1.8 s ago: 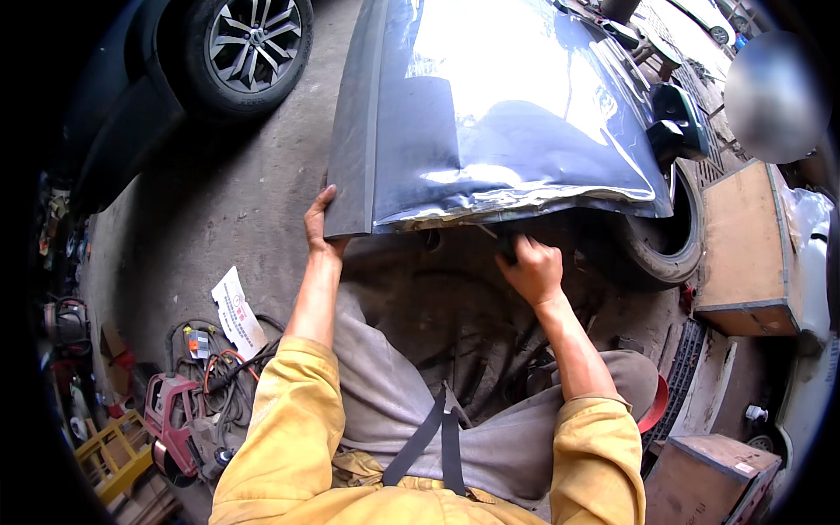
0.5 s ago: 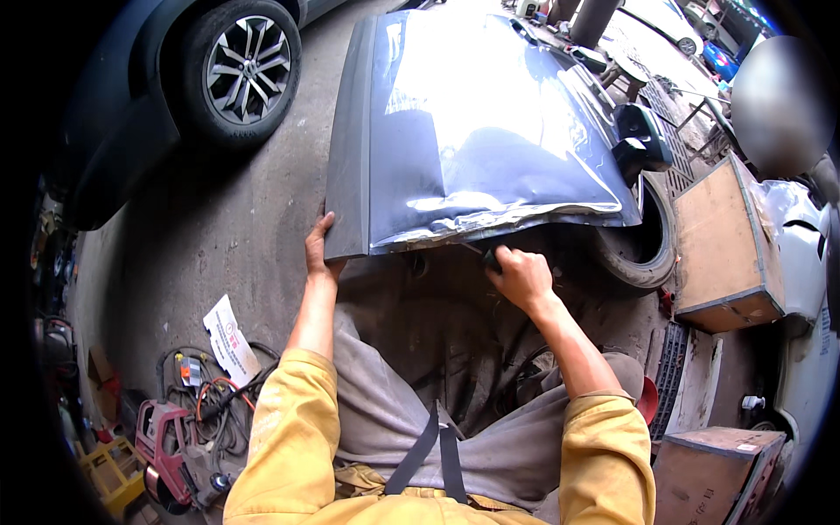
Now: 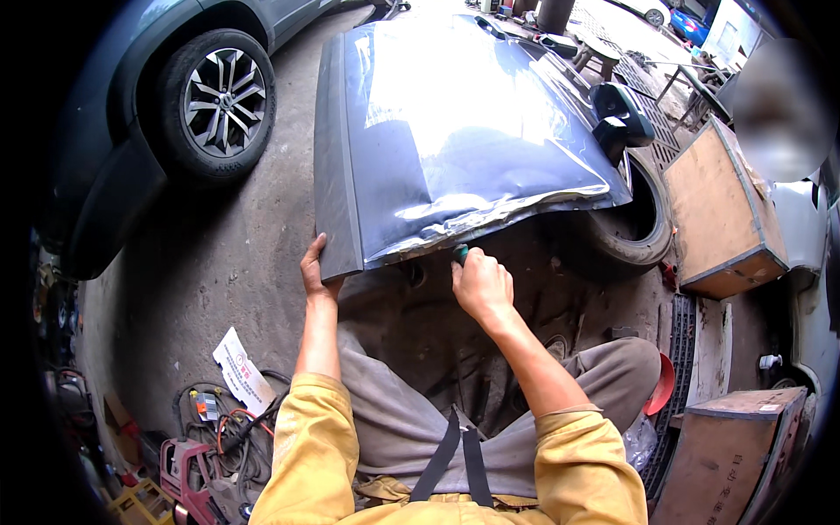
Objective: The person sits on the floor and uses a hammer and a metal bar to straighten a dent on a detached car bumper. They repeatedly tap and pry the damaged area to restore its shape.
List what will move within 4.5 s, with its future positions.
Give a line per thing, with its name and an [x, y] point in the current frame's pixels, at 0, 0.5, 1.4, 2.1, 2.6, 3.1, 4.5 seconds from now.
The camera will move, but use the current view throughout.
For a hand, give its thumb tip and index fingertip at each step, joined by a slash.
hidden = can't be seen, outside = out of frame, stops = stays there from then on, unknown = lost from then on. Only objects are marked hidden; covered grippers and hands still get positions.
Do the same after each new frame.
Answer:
metal body hammer: hidden hidden hidden hidden [530, 325] [447, 218] [476, 214]
left hand: [319, 237]/[328, 227] [316, 244]/[326, 237] [450, 256]/[463, 261] [464, 266]/[461, 271] [470, 265]/[466, 273] [477, 263]/[472, 275] [478, 261]/[474, 273]
right hand: [456, 265]/[472, 269] [452, 272]/[465, 277] [459, 269]/[467, 260] [475, 381]/[484, 374] [509, 341]/[511, 347] [468, 252]/[473, 243] [466, 242]/[482, 243]

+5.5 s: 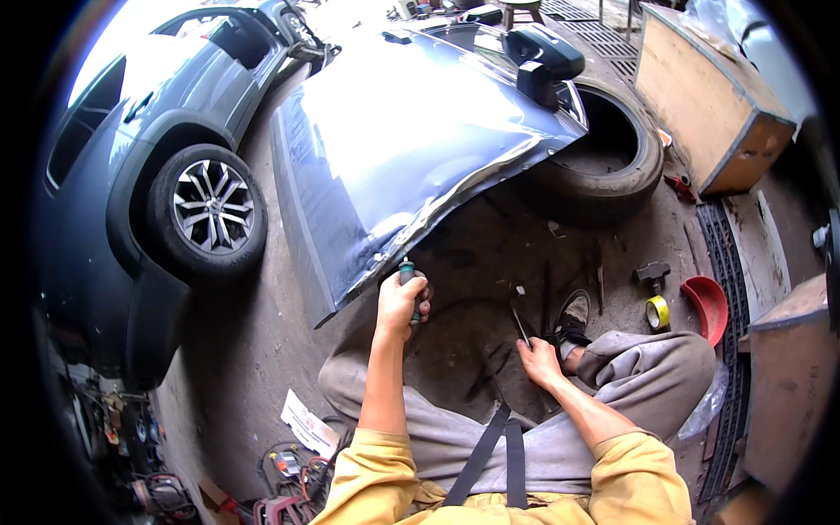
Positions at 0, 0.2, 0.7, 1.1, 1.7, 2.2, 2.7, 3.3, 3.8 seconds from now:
green-handled screwdriver: [407, 270] [404, 275] [401, 274] [406, 281] [409, 277] [429, 300] [417, 354] [431, 291] [567, 223]
metal body hammer: [518, 320] [510, 331] [516, 340] [516, 344] [518, 345] [514, 348] hidden hidden hidden
left hand: [424, 278]/[421, 281] [423, 282]/[417, 286] [418, 279]/[415, 283] [419, 288]/[417, 291] [426, 281]/[423, 286] [446, 310]/[444, 313] [431, 355]/[429, 357] [426, 293]/[438, 293] [406, 272]/[383, 251]
right hand: [520, 340]/[526, 353] [513, 347]/[520, 357] [519, 365]/[529, 367] [520, 365]/[527, 368] [524, 367]/[532, 368] [522, 367]/[531, 365] [507, 360]/[513, 349] [447, 302]/[442, 324] [569, 249]/[581, 246]

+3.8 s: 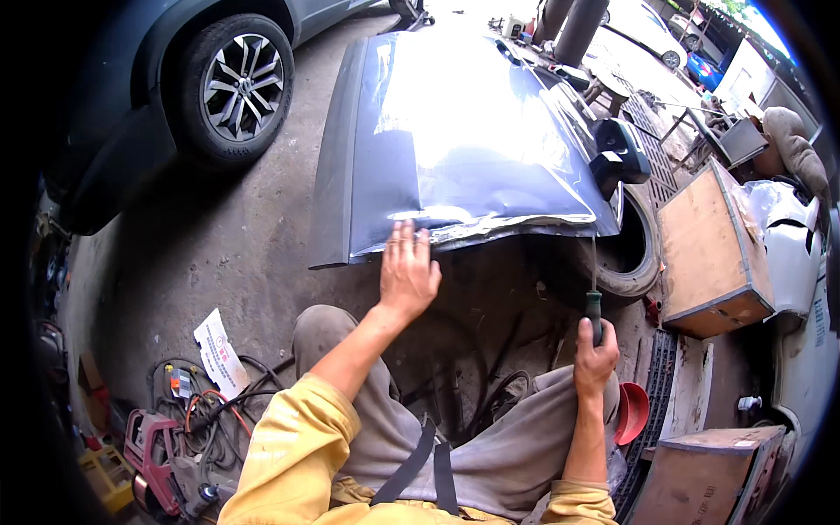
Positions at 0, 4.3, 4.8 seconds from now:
left hand: [437, 265]/[428, 235] outside outside

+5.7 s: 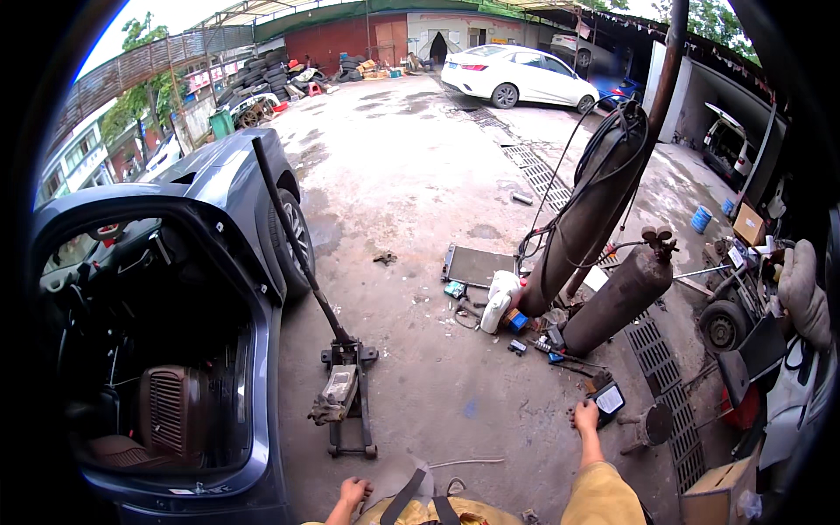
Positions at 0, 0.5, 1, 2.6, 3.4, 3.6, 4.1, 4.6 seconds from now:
left hand: [365, 483]/[366, 486] [347, 357]/[350, 360] [371, 300]/[369, 307] [362, 152]/[362, 156] [370, 114]/[370, 117] [389, 122]/[389, 125] [400, 97]/[397, 101] [407, 45]/[406, 45]
right hand: [577, 406]/[573, 409] [477, 384]/[484, 386] [446, 298]/[450, 306] [423, 165]/[423, 168] [390, 129]/[390, 130] [388, 130]/[388, 131] [389, 140]/[389, 142] [404, 150]/[406, 151]

